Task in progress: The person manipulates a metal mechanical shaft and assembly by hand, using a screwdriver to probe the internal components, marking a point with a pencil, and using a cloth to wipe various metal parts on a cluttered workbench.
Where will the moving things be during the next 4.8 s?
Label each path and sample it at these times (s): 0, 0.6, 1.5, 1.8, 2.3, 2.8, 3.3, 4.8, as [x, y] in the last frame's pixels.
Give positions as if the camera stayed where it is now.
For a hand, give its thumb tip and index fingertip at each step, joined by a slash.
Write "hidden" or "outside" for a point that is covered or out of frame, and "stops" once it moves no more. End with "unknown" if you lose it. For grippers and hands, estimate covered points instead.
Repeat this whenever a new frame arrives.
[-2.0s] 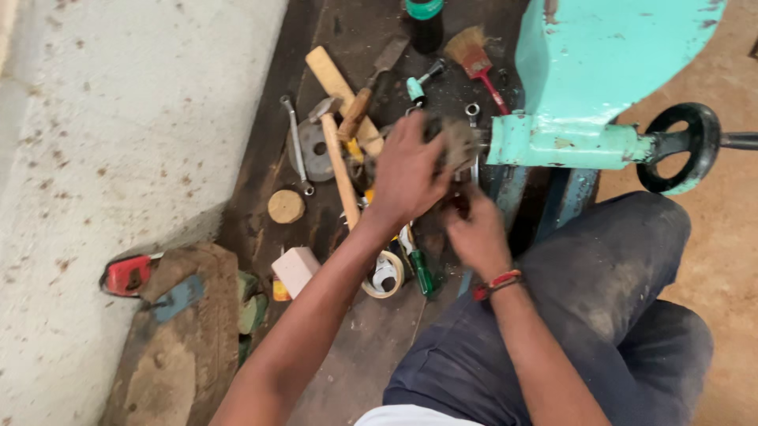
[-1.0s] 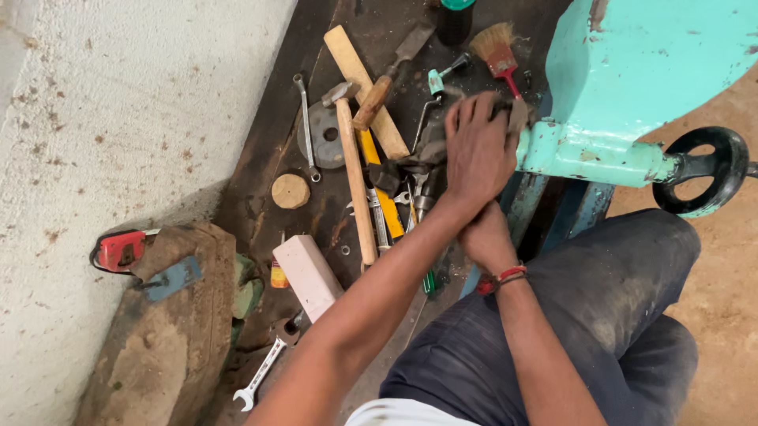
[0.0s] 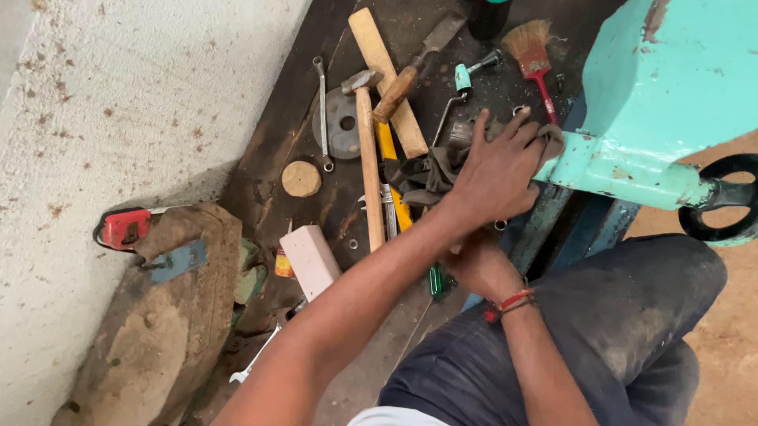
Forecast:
dark grey-brown cloth rag: [441, 172] [489, 175] [449, 180] [475, 174] [452, 138] [460, 175] [441, 130] [443, 160]
left hand: [524, 183]/[544, 139] [530, 179]/[521, 155] [511, 203]/[537, 187] [483, 197]/[476, 175] [514, 161]/[528, 134] [513, 188]/[504, 189] [472, 91]/[471, 98] [533, 199]/[530, 165]
right hand: [440, 253]/[447, 237] [424, 272]/[430, 224] [422, 287]/[429, 253] [437, 278]/[440, 247] [583, 171]/[603, 156] [598, 106]/[666, 55] [578, 109]/[656, 43] [569, 111]/[650, 36]

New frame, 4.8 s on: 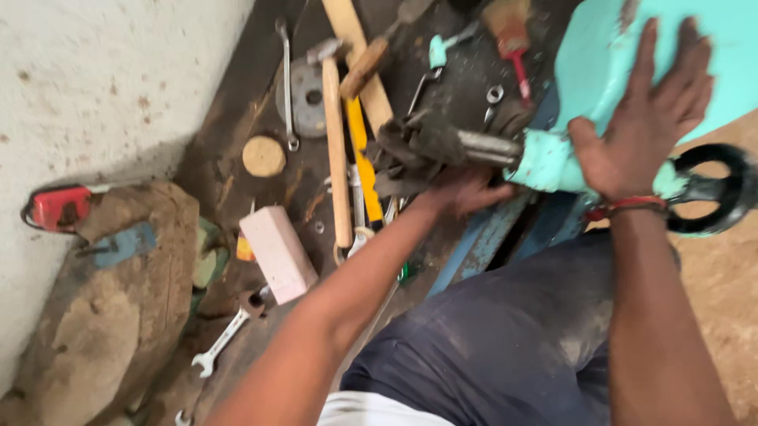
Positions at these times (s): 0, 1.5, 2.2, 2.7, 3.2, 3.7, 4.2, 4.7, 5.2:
dark grey-brown cloth rag: [424, 148] [361, 150] [323, 150] stops
green-handled screwdriver with yellow shaft: [403, 266] [403, 266] [403, 259] [456, 247] [531, 266] [492, 244] [518, 246] [484, 251] [491, 256]
left hand: [517, 196]/[516, 157] [329, 92]/[317, 117] [408, 224]/[394, 187] [447, 208]/[450, 193] [448, 151]/[463, 170] [466, 175]/[482, 197] [421, 167]/[428, 158] [476, 256]/[487, 242] [471, 250]/[467, 233]
right hand: [562, 109]/[661, 25] [596, 129]/[674, 56] [564, 182]/[585, 155] [460, 267]/[453, 237] [543, 301]/[561, 271] [503, 274]/[506, 249] [527, 265]/[529, 236] [514, 277]/[517, 252] [519, 277]/[529, 257]

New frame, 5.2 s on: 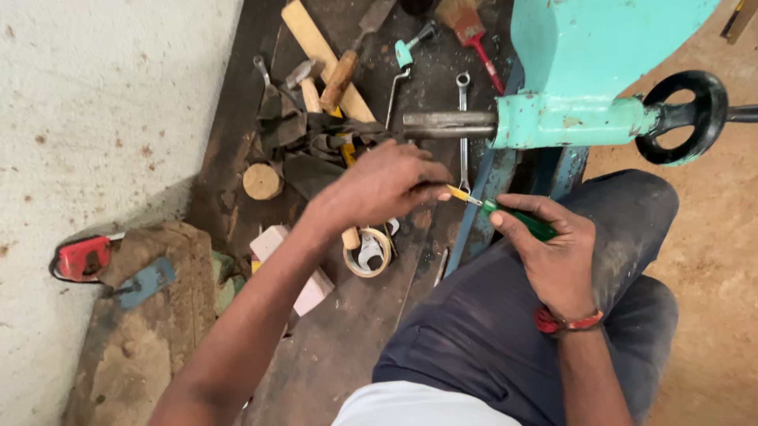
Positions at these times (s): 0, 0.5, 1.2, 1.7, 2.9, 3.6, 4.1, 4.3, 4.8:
green-handled screwdriver with yellow shaft: [464, 196] [482, 201] [488, 204] [492, 195] [507, 179] [500, 195] [481, 193] [479, 193] [467, 195]
left hand: [447, 199]/[443, 187] [470, 205]/[475, 188] [481, 209]/[481, 194] [494, 206]/[497, 193] [441, 121]/[438, 124] [476, 141]/[489, 151] [475, 139]/[485, 152] [478, 137]/[486, 148] [463, 136]/[470, 147]
right hand: [497, 215]/[503, 196] [517, 204]/[504, 203] [507, 209]/[500, 203] [518, 199]/[508, 201] [544, 200]/[543, 190] [498, 213]/[512, 190] [459, 224]/[487, 191] [454, 220]/[483, 190] [446, 218]/[471, 184]

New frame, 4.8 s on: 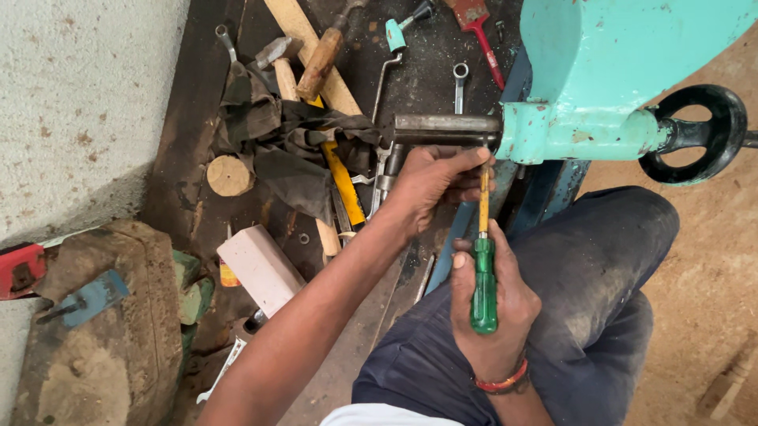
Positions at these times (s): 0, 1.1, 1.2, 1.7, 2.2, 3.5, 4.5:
green-handled screwdriver with yellow shaft: [483, 225] [435, 230] [449, 245] [540, 232] [571, 198] [629, 144] [507, 141]
left hand: [481, 152]/[486, 161] [394, 149]/[404, 156] [397, 144]/[411, 155] [501, 173]/[523, 180] [529, 159]/[549, 160] [535, 139]/[557, 143] [428, 142]/[450, 138]
right hand: [461, 255]/[492, 218] [435, 274]/[441, 230] [456, 289]/[458, 247] [539, 267]/[551, 238] [586, 245]/[582, 202] [652, 143]/[653, 137] [524, 149]/[518, 136]

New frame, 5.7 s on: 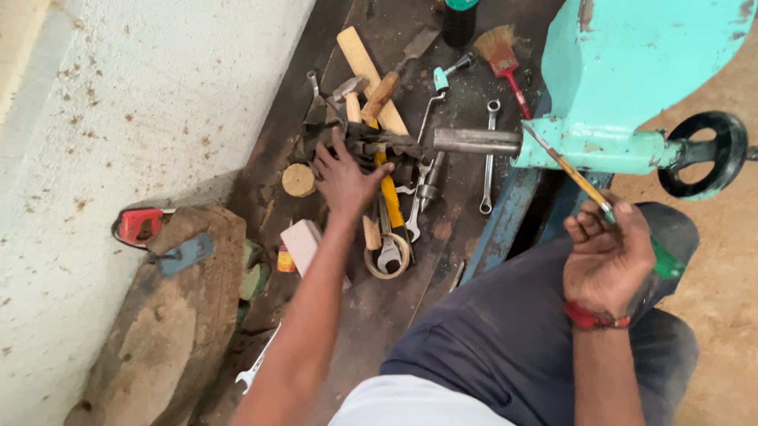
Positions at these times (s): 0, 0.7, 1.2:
dark grey-brown cloth rag: [352, 144] [354, 127] [451, 121]
left hand: [388, 168]/[332, 131] [320, 131]/[330, 111] [476, 141]/[483, 129]

